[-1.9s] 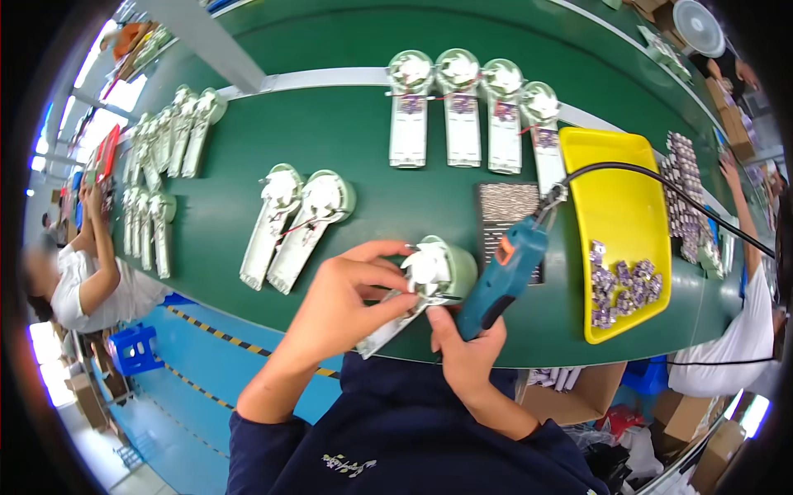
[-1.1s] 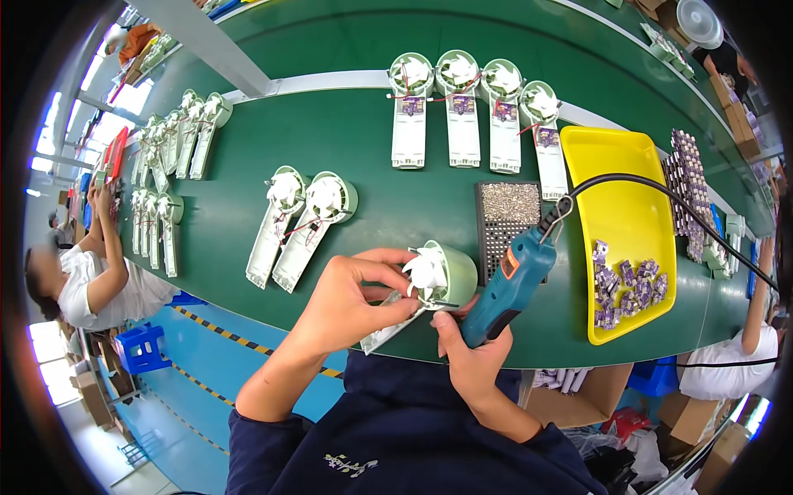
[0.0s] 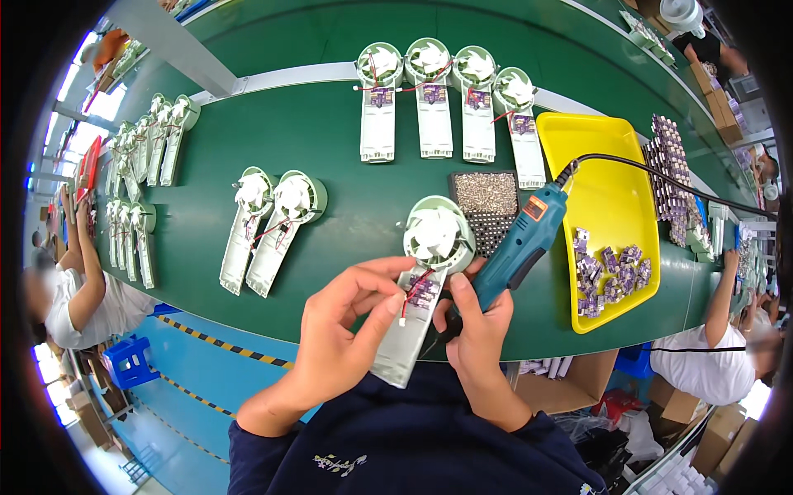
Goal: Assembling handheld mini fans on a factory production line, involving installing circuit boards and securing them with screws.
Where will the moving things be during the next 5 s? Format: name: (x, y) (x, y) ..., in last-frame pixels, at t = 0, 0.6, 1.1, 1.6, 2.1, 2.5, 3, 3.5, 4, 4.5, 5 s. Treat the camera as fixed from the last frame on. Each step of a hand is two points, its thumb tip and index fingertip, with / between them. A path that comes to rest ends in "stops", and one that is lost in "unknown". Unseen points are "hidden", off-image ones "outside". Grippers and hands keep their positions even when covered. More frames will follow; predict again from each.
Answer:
teal electric screwdriver: (515, 251) (495, 253) (450, 193) (485, 211) (543, 242) (552, 235) (547, 243) stops
pale green mini fan body: (421, 285) (409, 282) (336, 189) (307, 111) (309, 130) (313, 127) (314, 135) (311, 146) (298, 183) (323, 168) (326, 162)
left hand: (397, 301)/(396, 291) (392, 312)/(384, 284) (308, 201)/(305, 193) (290, 110)/(288, 109) (292, 127)/(290, 125) (294, 124)/(295, 123) (292, 132)/(291, 130) (277, 146)/(287, 136) (273, 173)/(280, 162) (304, 152)/(300, 144) (326, 142)/(320, 141)
right hand: (456, 279)/(467, 261) (417, 292)/(443, 268) (397, 224)/(405, 213) (437, 240)/(445, 231) (538, 272)/(533, 257) (543, 273)/(572, 254) (334, 154)/(356, 132) (323, 160)/(321, 155) (316, 185)/(313, 155) (322, 176)/(318, 150) (340, 174)/(342, 153)

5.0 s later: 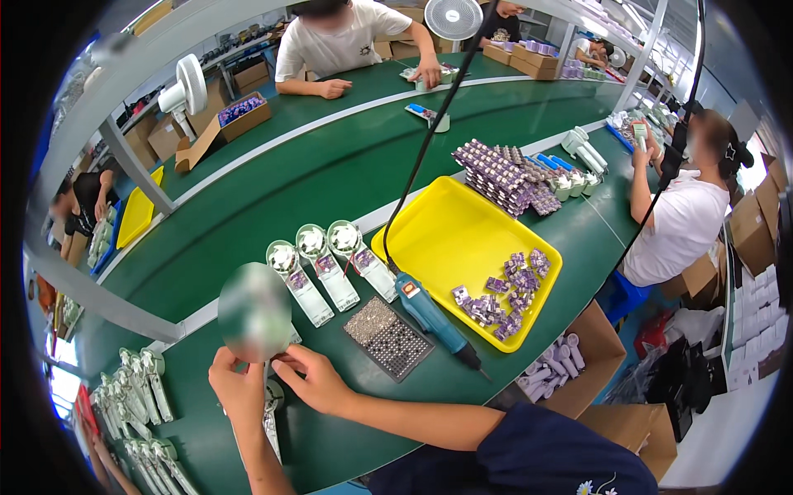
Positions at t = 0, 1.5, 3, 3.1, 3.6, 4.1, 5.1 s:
pale green mini fan body: (263, 363) (244, 329) stops
pale green mini fan body: (272, 418) (272, 418) (256, 421) (264, 406) (266, 428) (309, 419) (310, 430)
left hand: (254, 350)/(251, 351) (228, 292)/(229, 292) (267, 430)/(258, 433) (265, 413)/(260, 415) (262, 430)/(260, 419) (304, 429)/(302, 422) (296, 433)/(296, 427)
right hand: (275, 366)/(269, 351) (493, 350)/(447, 338) unknown

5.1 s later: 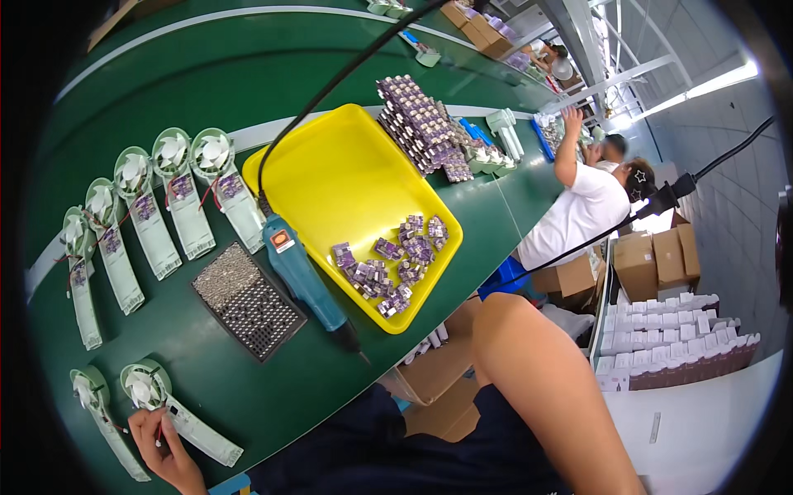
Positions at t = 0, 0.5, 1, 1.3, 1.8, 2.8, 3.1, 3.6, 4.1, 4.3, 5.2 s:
pale green mini fan body: (174, 411) (185, 408) (191, 406) (199, 409) (213, 390) stops
small purple circuit board: hidden hidden (395, 276) (402, 269) (193, 407) stops
left hand: (161, 420)/(159, 411) (165, 414)/(164, 408) (171, 414)/(168, 407) (171, 416)/(167, 412) (174, 408)/(165, 402) (180, 409)/(169, 403) (180, 410)/(169, 404) (179, 410)/(168, 406) (178, 409)/(169, 405) (178, 409)/(168, 404) (186, 412)/(174, 405)
right hand: outside (451, 281)/(449, 259) (401, 279)/(396, 262) (404, 274)/(406, 263) (209, 412)/(182, 395) (212, 409)/(189, 397) (211, 413)/(187, 398) (213, 413)/(187, 398) (216, 416)/(187, 401) (215, 413)/(187, 398) (210, 407)/(187, 394)

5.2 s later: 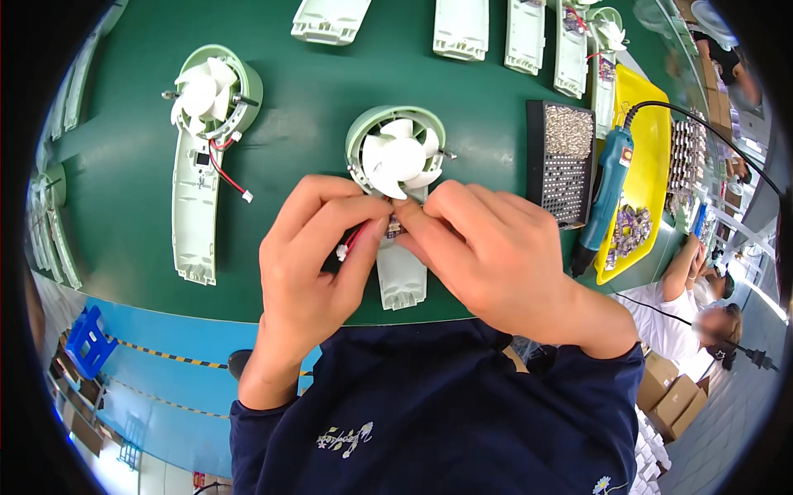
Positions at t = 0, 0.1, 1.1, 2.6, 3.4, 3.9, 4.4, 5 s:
teal electric screwdriver: (605, 198) (605, 198) (605, 198) (640, 310) (651, 304) (648, 299) (643, 259) (642, 355)
pale green mini fan body: (398, 207) (399, 207) (350, 206) (394, 204) (449, 211) (447, 214) (447, 215) (455, 216)
small purple circuit board: (395, 226) (393, 220) (372, 217) (405, 215) (464, 223) (459, 224) (458, 222) (468, 225)
left hand: (378, 222)/(380, 205) (384, 225)/(385, 206) (364, 231)/(357, 218) (393, 232)/(388, 221) (455, 244)/(464, 227) (449, 246)/(457, 227) (448, 244)/(456, 227) (453, 241)/(463, 224)
right hand: (421, 235)/(411, 203) (420, 239)/(411, 204) (621, 270)/(633, 246) (682, 353)/(659, 311) (688, 344)/(665, 301) (691, 341)/(664, 296) (691, 294)/(661, 253) (668, 398)/(637, 359)

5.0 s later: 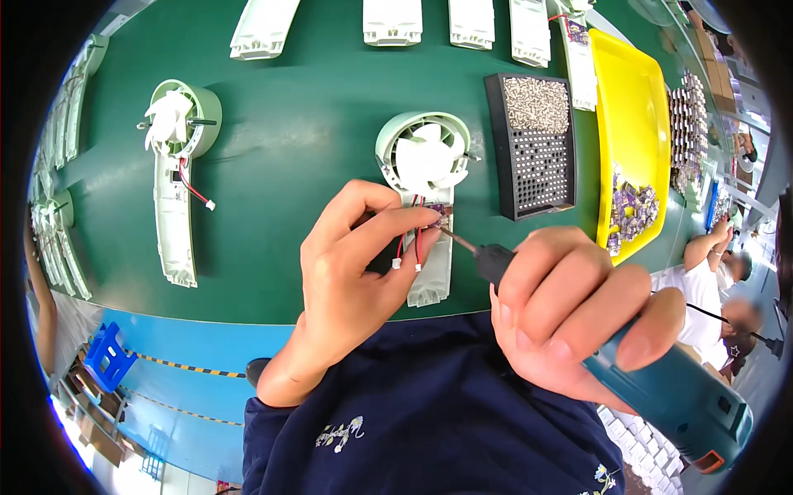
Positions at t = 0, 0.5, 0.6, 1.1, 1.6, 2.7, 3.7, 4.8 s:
teal electric screwdriver: (626, 359) (628, 340) (624, 343) (602, 358) (623, 351) hidden (636, 176) (642, 195)
pale green mini fan body: (426, 207) (429, 207) (430, 206) (435, 206) (429, 201) outside outside outside
pale green mini fan body: (176, 177) (176, 177) (176, 177) (176, 177) (176, 177) (176, 177) (159, 203) (332, 180)
small purple circuit board: (435, 214) (438, 214) (439, 213) (444, 213) (434, 206) hidden hidden outside
left hand: (423, 233)/(427, 213) (421, 232)/(428, 214) (420, 232)/(427, 216) (424, 238)/(428, 217) (412, 230)/(429, 209) outside (131, 226)/(118, 187) (320, 192)/(327, 180)
right hand: (668, 413)/(620, 363) (680, 404)/(632, 332) (676, 407)/(626, 335) (647, 424)/(601, 339) (626, 407)/(580, 305) unknown

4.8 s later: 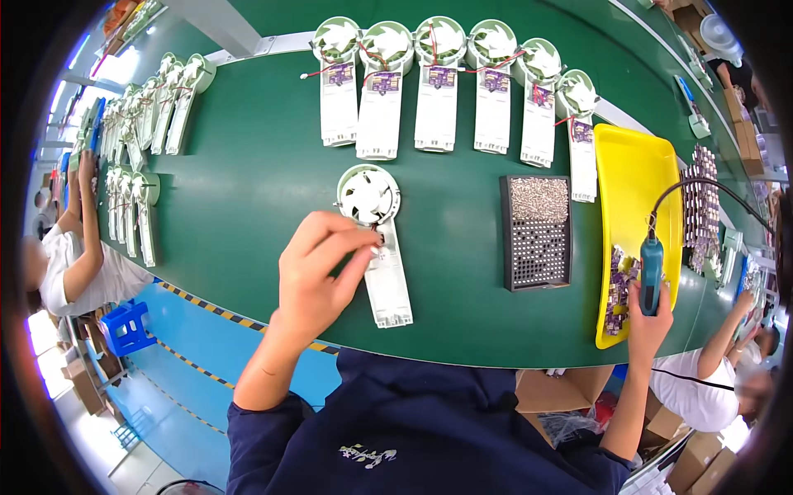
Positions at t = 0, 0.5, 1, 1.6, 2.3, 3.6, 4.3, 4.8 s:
teal electric screwdriver: (650, 275) (451, 220) (433, 223) (428, 226) (404, 234) (667, 302) (655, 299) (653, 330)
pale green mini fan body: (378, 241) (384, 242) (395, 258) (396, 260) (398, 264) (474, 259) stops
small purple circuit board: hidden (424, 253) (403, 248) (401, 251) hidden (477, 266) stops
left hand: (369, 249)/(375, 241) (369, 232)/(359, 222) (372, 235)/(368, 230) (377, 235)/(372, 234) (371, 245)/(368, 235) (468, 277)/(469, 259) (469, 280)/(470, 260) (463, 277)/(473, 259)
right hand: (634, 289)/(644, 279) (439, 262)/(457, 230) (413, 259)/(425, 231) (412, 263)/(424, 234) (400, 264)/(418, 231) (674, 364)/(644, 261) (672, 359)/(627, 259) (679, 392)/(649, 298)

